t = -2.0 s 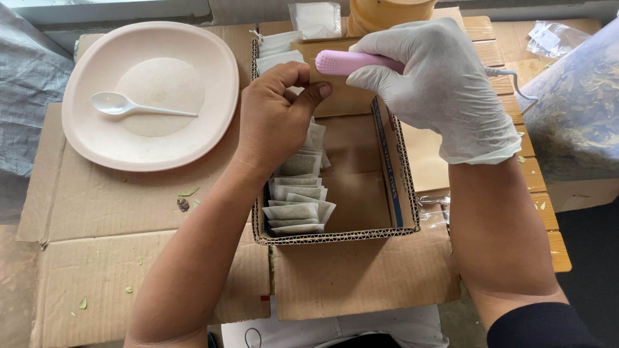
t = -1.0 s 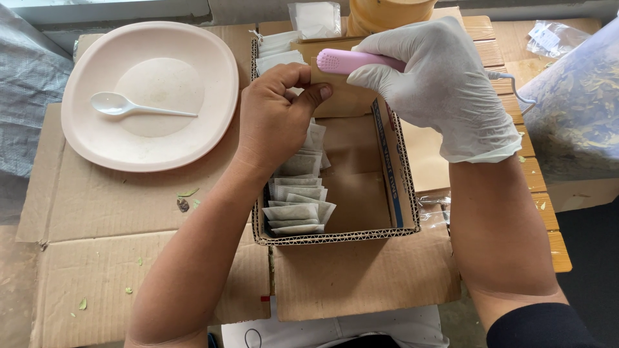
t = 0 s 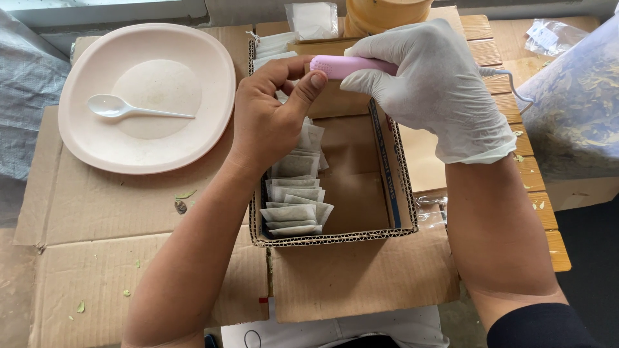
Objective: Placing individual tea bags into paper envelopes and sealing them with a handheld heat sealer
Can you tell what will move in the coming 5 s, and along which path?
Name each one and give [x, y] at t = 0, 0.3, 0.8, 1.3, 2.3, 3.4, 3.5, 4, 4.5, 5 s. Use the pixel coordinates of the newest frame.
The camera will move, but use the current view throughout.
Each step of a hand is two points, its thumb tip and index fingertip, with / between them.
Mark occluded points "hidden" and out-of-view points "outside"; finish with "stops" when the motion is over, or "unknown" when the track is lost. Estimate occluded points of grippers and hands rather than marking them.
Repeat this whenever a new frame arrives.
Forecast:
pink handheld heat sealer: [383, 69] [382, 68] [380, 69] [380, 68] [382, 65] [421, 99] [420, 105] [403, 102] stops
brown paper envelope: [339, 93] [337, 93] [336, 93] [336, 93] [336, 91] [341, 82] [341, 82] [343, 84] [339, 73] [339, 42]
left hand: [321, 76]/[322, 65] [320, 76]/[320, 65] [319, 77]/[320, 65] [320, 76]/[319, 65] [319, 73]/[322, 61] [315, 86]/[313, 67] [316, 85]/[312, 68] [317, 86]/[314, 66] [313, 82]/[308, 71] [310, 84]/[273, 27]
right hand: [330, 68]/[376, 90] [332, 68]/[375, 90] [326, 67]/[378, 89] [327, 69]/[376, 89] [330, 67]/[371, 88] [392, 68]/[431, 23] [394, 75]/[419, 20] [387, 48]/[395, 29] [370, 85]/[396, 87] [376, 50]/[403, 59]

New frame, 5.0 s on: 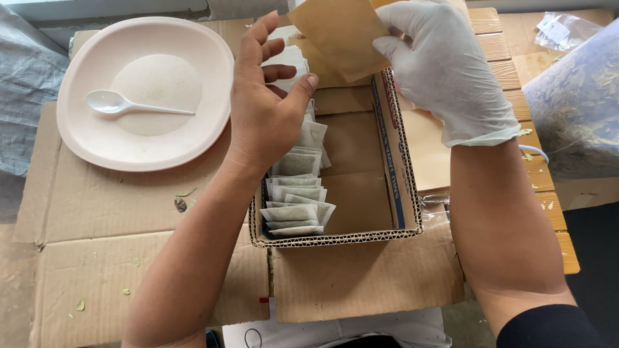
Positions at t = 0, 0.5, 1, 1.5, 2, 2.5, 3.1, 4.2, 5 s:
brown paper envelope: [343, 37] [346, 46] [338, 49] [333, 58] [331, 58] [332, 58] [334, 62] stops
left hand: [312, 80]/[274, 20] [308, 68]/[331, 13] [303, 56]/[318, 6] [302, 55]/[312, 19] [307, 61]/[305, 4] [281, 67]/[295, 21] [296, 60]/[307, 46] [316, 70]/[314, 42] [308, 74]/[313, 47]
right hand: [382, 45]/[409, 54] [378, 41]/[347, 7] [380, 36]/[365, 29] [357, 31]/[340, 34] [355, 28]/[330, 31] [357, 34]/[320, 38] [357, 43]/[348, 56] [347, 63]/[349, 37] [366, 63]/[363, 37]

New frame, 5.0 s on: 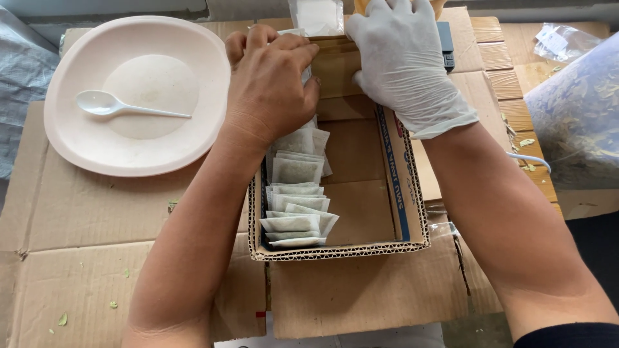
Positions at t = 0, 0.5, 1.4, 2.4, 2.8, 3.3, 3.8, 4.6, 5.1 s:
brown paper envelope: [335, 69] [336, 69] [336, 73] [345, 61] stops
white tea bag with string: hidden hidden hidden [302, 138] [302, 138] [292, 113] [314, 102] [345, 119] [340, 114]
left hand: [309, 79]/[315, 52] [314, 87]/[315, 44] [324, 94]/[318, 76] [252, 134]/[263, 138] [259, 131]/[268, 140] [283, 90]/[273, 94] [297, 103]/[274, 108] [335, 133]/[334, 55] [335, 112]/[339, 73]
right hand: [368, 69]/[365, 42] [374, 65]/[368, 38] [349, 82]/[350, 59] [299, 141]/[299, 136] [311, 142]/[297, 132] [307, 136]/[292, 87] [337, 100]/[326, 54] [350, 96]/[339, 32] [340, 96]/[330, 38]

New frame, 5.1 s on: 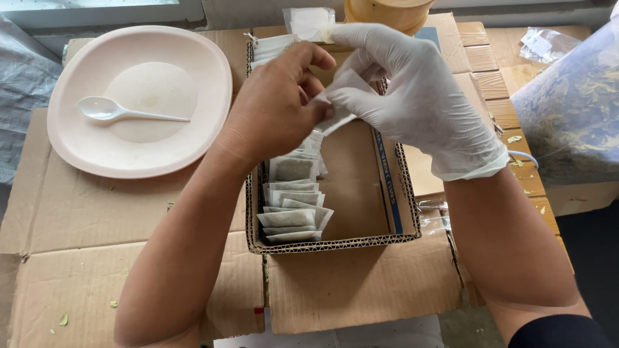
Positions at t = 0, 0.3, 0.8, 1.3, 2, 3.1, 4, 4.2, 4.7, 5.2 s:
pink handheld heat sealer: hidden hidden hidden hidden hidden [410, 96] [401, 67] [391, 71] [381, 76] [382, 77]
white tea bag with string: [332, 111] [334, 86] [332, 89] [334, 98] [337, 90] [337, 93] [330, 99] [328, 96] [329, 101] [332, 101]
left hand: [328, 110]/[330, 73] [325, 101]/[318, 67] [333, 108]/[326, 70] [333, 97]/[328, 68] [337, 79]/[334, 72] [326, 83]/[329, 80] [315, 81]/[320, 80] [317, 88]/[305, 62] [316, 88]/[297, 52] [320, 92]/[301, 62]
right hand: [331, 94]/[320, 39] [343, 78]/[337, 29] [345, 72]/[341, 33] [342, 81]/[339, 42] [352, 72]/[344, 41] [397, 114]/[429, 83] [377, 98]/[375, 48] [369, 94]/[401, 82] [377, 91]/[350, 54] [363, 88]/[361, 87]

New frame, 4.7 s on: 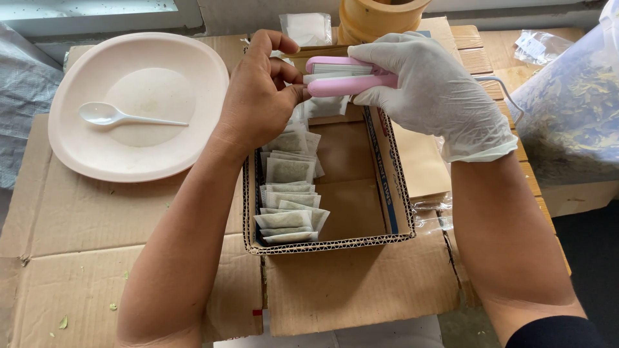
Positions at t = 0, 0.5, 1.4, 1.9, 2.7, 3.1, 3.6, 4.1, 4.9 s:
pink handheld heat sealer: [375, 78] [375, 80] [375, 78] [375, 80] [368, 76] [365, 72] stops
left hand: [312, 91]/[292, 56] [316, 95]/[296, 65] [316, 99]/[299, 70] [313, 99]/[297, 69] [327, 90]/[313, 73] [319, 84]/[306, 71] stops
right hand: [371, 93]/[345, 57] [358, 90]/[356, 89] [355, 92]/[343, 72] [356, 92]/[343, 81] [344, 90]/[336, 55] [342, 83]/[348, 58] [344, 81]/[344, 56] [347, 80]/[344, 53] [345, 78]/[343, 49]

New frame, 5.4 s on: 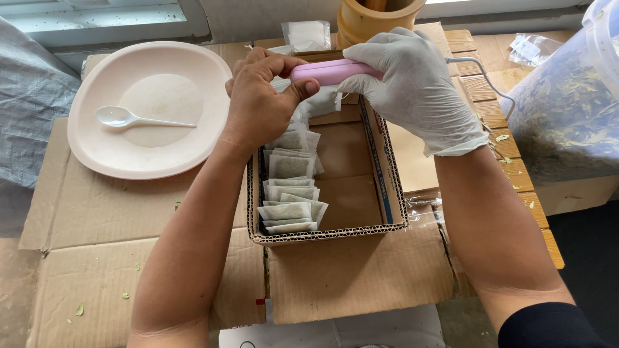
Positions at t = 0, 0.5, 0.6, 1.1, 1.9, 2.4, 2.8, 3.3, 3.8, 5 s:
left hand: [318, 84]/[307, 70] [317, 102]/[300, 40] [316, 100]/[301, 45] [315, 100]/[304, 53] [316, 101]/[306, 58] [316, 102]/[306, 59] [316, 102]/[308, 59] [316, 101]/[307, 61] [320, 103]/[309, 65] [317, 104]/[305, 60]
right hand: [350, 77]/[344, 61] [347, 78]/[361, 72] [350, 77]/[361, 71] [349, 77]/[356, 64] [348, 77]/[367, 75] [347, 79]/[352, 60] [346, 78]/[353, 60] [344, 77]/[353, 60] [347, 77]/[353, 62] [345, 79]/[349, 58]

